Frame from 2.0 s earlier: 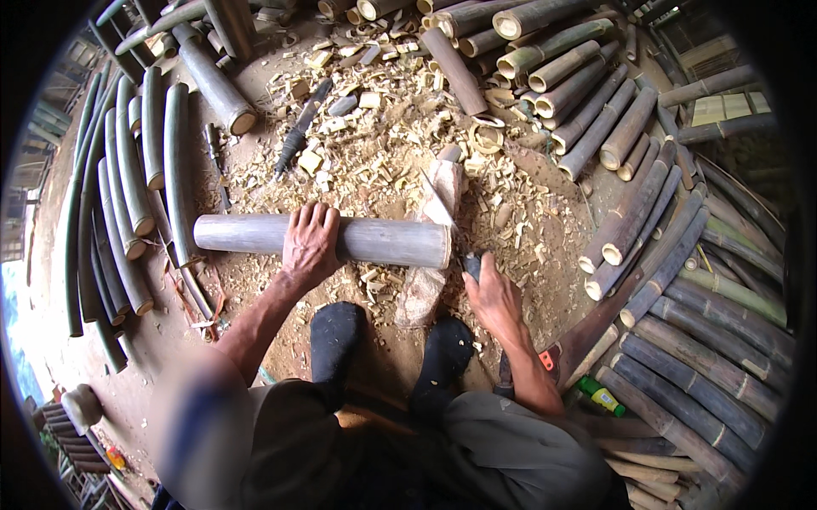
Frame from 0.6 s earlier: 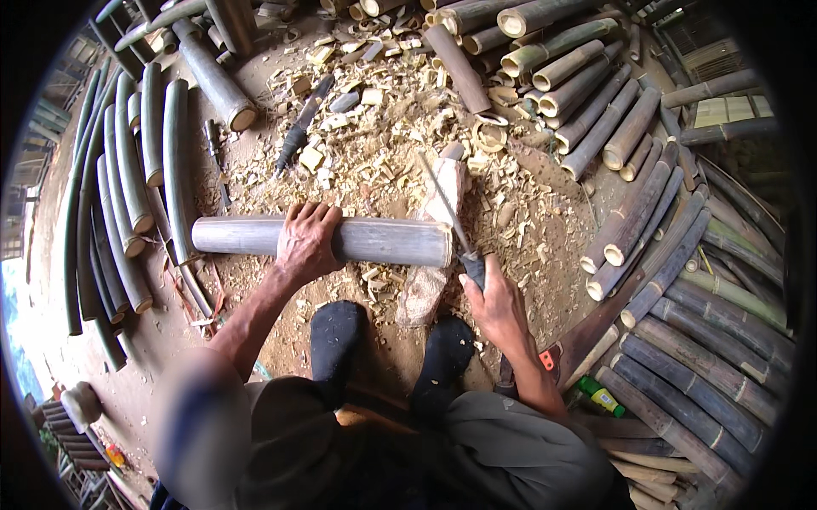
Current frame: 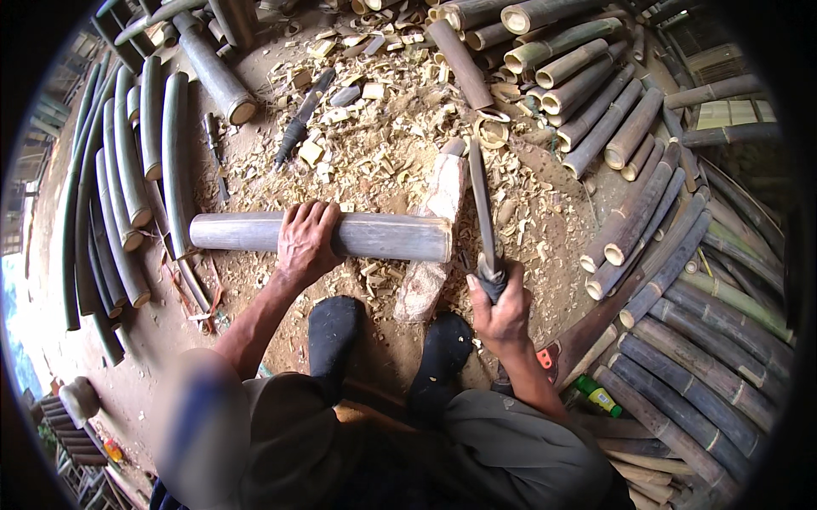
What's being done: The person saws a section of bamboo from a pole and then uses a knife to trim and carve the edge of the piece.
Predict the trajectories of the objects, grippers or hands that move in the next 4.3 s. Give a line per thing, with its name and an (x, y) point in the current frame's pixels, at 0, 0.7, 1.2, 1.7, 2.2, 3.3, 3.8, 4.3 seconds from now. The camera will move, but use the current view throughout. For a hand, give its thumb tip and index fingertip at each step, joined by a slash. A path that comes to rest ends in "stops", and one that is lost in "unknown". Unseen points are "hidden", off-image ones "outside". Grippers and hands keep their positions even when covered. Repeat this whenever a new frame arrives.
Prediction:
long knife with black wrapped handle: (486, 227) (457, 226) (470, 212) (472, 234) (462, 232) (460, 233) (467, 230) (474, 241)

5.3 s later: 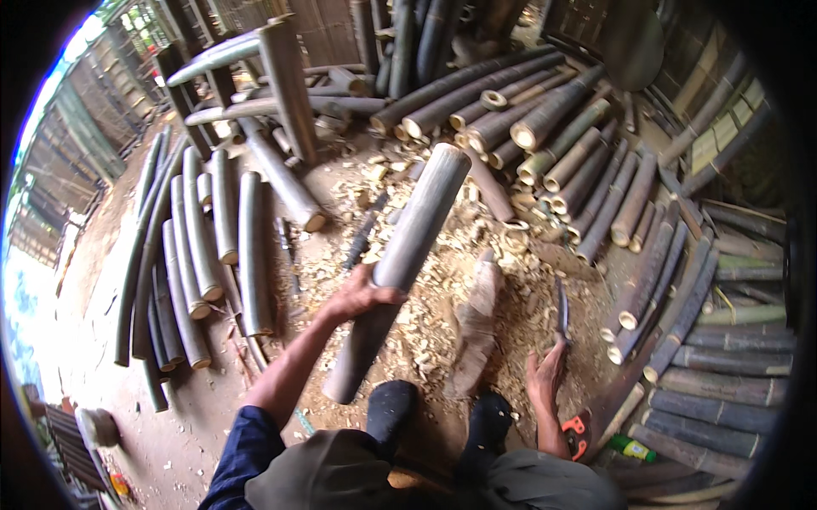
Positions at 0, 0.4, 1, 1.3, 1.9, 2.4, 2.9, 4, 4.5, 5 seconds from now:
thick grey bamboo section: (401, 265) (400, 288) (430, 323) (447, 338) (447, 339) (433, 319) (441, 319) (451, 356) (452, 350) (452, 350)
wooden support block: (477, 325) (464, 325) (414, 270) (437, 294) (437, 294) (437, 294) (437, 294) (433, 271) (433, 266) (436, 273)
left hand: (401, 298)/(388, 276) (412, 295)/(407, 286) (439, 331)/(438, 311) (452, 342)/(450, 326) (460, 351)/(444, 333) (432, 308)/(442, 306) (440, 312)/(450, 300) (417, 284)/(408, 246) (395, 278)/(385, 245) (261, 347)/(243, 339)
right hand: (527, 351)/(551, 335) (457, 361)/(503, 327) (481, 288)/(478, 254) (505, 316)/(517, 295) (475, 399)/(476, 397) (477, 393)/(478, 393) (479, 393)/(479, 393) (457, 418)/(459, 379) (467, 404)/(475, 382) (532, 424)/(538, 413)

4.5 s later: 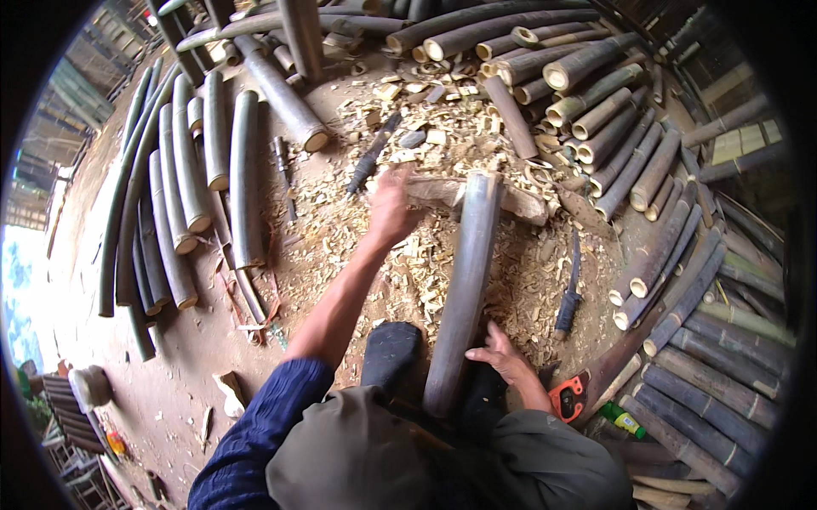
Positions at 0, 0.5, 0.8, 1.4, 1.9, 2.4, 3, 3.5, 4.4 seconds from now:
thick grey bamboo section: (467, 291) (467, 291) (467, 291) (467, 291) (445, 267) (468, 270) (469, 273) (484, 251) (484, 251)
long thin bamboo measuring stick: (229, 251) (229, 251) (195, 233) (65, 119) (222, 112) (445, 265) (432, 262) (461, 244) (460, 252)
left hand: (405, 206)/(396, 169) (254, 280)/(234, 273) (237, 275)/(238, 273) (159, 204)/(150, 189) (316, 211)/(314, 202) (429, 337)/(419, 322) (431, 313)/(419, 304) (450, 317)/(439, 307) (453, 337)/(433, 329)
right hand: (473, 350)/(481, 326) (534, 378)/(540, 367) (534, 388)/(538, 380) (535, 348)/(545, 335) (427, 293)/(465, 269) (515, 325)/(538, 309) (442, 308)/(472, 288) (483, 285)/(508, 268) (540, 380)/(556, 371)

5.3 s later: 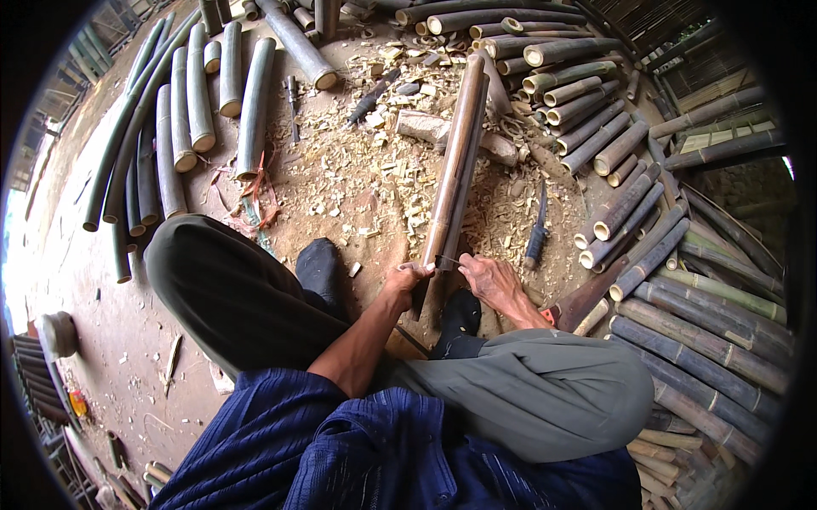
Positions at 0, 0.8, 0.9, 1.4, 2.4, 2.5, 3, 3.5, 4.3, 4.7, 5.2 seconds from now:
long thin bamboo measuring stick: (451, 172) (453, 176) (454, 177) (447, 178) (450, 175) (451, 177) (450, 179) (452, 178) (412, 169) (283, 105) (291, 113)
short curved carving knife: (457, 263) (453, 264) (453, 266) (511, 271) (499, 170) (502, 175) (491, 182) (483, 177) (528, 243) (512, 320) (555, 300)
left hand: (432, 269)/(431, 266) (437, 269)/(433, 267) (437, 268)/(433, 266) (433, 269)/(431, 266) (432, 272)/(427, 278) (428, 273)/(425, 277) (425, 275)/(425, 274) (428, 275)/(426, 275) (412, 252)/(402, 264) (281, 161)/(265, 170) (330, 173)/(312, 162)
right hand: (465, 271)/(470, 267) (462, 268)/(468, 267) (463, 269)/(469, 267) (517, 281)/(517, 276) (497, 179)/(499, 178) (499, 182)/(502, 181) (488, 186)/(492, 186) (485, 182)/(489, 181) (521, 248)/(530, 228) (492, 328)/(518, 304) (539, 273)/(559, 266)

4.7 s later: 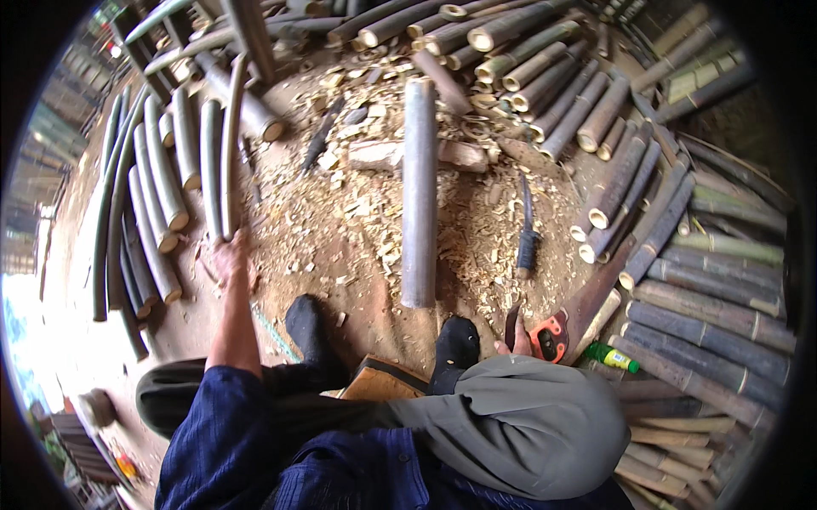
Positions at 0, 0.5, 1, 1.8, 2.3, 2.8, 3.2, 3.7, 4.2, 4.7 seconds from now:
thick grey bamboo section: (419, 191) (419, 191) (418, 222) (413, 214) stops
long thin bamboo measuring stick: (229, 172) (258, 120) stops
short curved carving knife: (512, 329) (556, 294) (548, 280) stops
dark broad-bladed knife: (322, 135) (322, 135) (322, 135) (322, 135) (322, 135) (322, 135) (362, 121) (464, 187) (473, 168) (481, 176)
short brown bamboo piece: (442, 82) (442, 82) (442, 82) (442, 82) (442, 82) (442, 82) (442, 82) (408, 72) (327, 54) (332, 51)
purple-brown bamboo pole: (623, 173) (623, 173) (623, 173) (623, 173) (623, 173) (623, 173) (623, 173) (623, 173) (623, 173) (626, 151)
left hand: (242, 230)/(231, 241) (288, 230)/(270, 223) (429, 281)/(416, 269) (378, 246)/(381, 242) (335, 166)/(332, 171) (326, 160)/(303, 141) (358, 159)/(345, 138) (443, 105)/(443, 84) (350, 88)/(318, 71) (326, 199)/(324, 187)
right hand: (492, 340)/(516, 309) (534, 268)/(555, 254) (497, 334)/(518, 315) (677, 472)/(656, 468) unknown

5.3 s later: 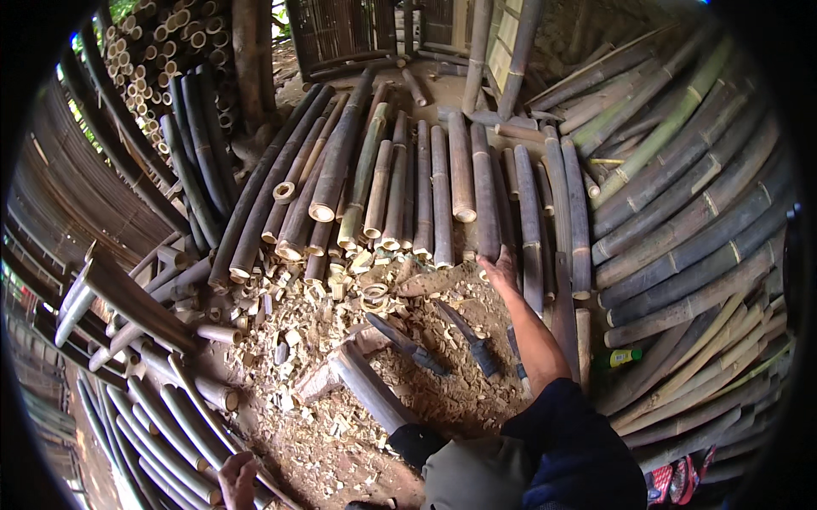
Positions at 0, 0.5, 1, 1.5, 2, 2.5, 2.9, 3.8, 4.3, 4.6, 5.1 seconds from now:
purple-brown bamboo pole: (485, 194) (515, 205) stops
slim blue-grey bamboo pole: (530, 226) (537, 223) (499, 205) (536, 214) stops
dark blue bamboo pole: (578, 217) (578, 217) (578, 217) (578, 217) (597, 211) (579, 208) (560, 206) stops
grey-green bamboo pole: (559, 198) (559, 198) (559, 198) (559, 198) (559, 198) (559, 198) (559, 198) (559, 198) (541, 205) (524, 194) (507, 188)
hand saw with orange handle: (564, 319) (564, 319) (564, 319) (564, 319) (564, 319) (564, 319) (567, 324) (535, 352) (534, 359) stops
left hand: (250, 464)/(249, 456) (265, 469)/(259, 459) (264, 477)/(255, 463) (214, 477)/(215, 470) (227, 498)/(227, 493) (226, 500)/(226, 495) (227, 506)/(229, 503) (222, 505)/(225, 502) (224, 500)/(225, 496) stops
right hand: (483, 256)/(510, 241) (524, 275)/(545, 263) (493, 242)/(501, 236) (522, 288)/(532, 277) (567, 279)/(580, 270) (578, 270)/(594, 261) (557, 273)/(561, 274) (544, 282)/(542, 285) (538, 252)/(540, 255) (527, 223)/(522, 235) (498, 214)/(511, 205)

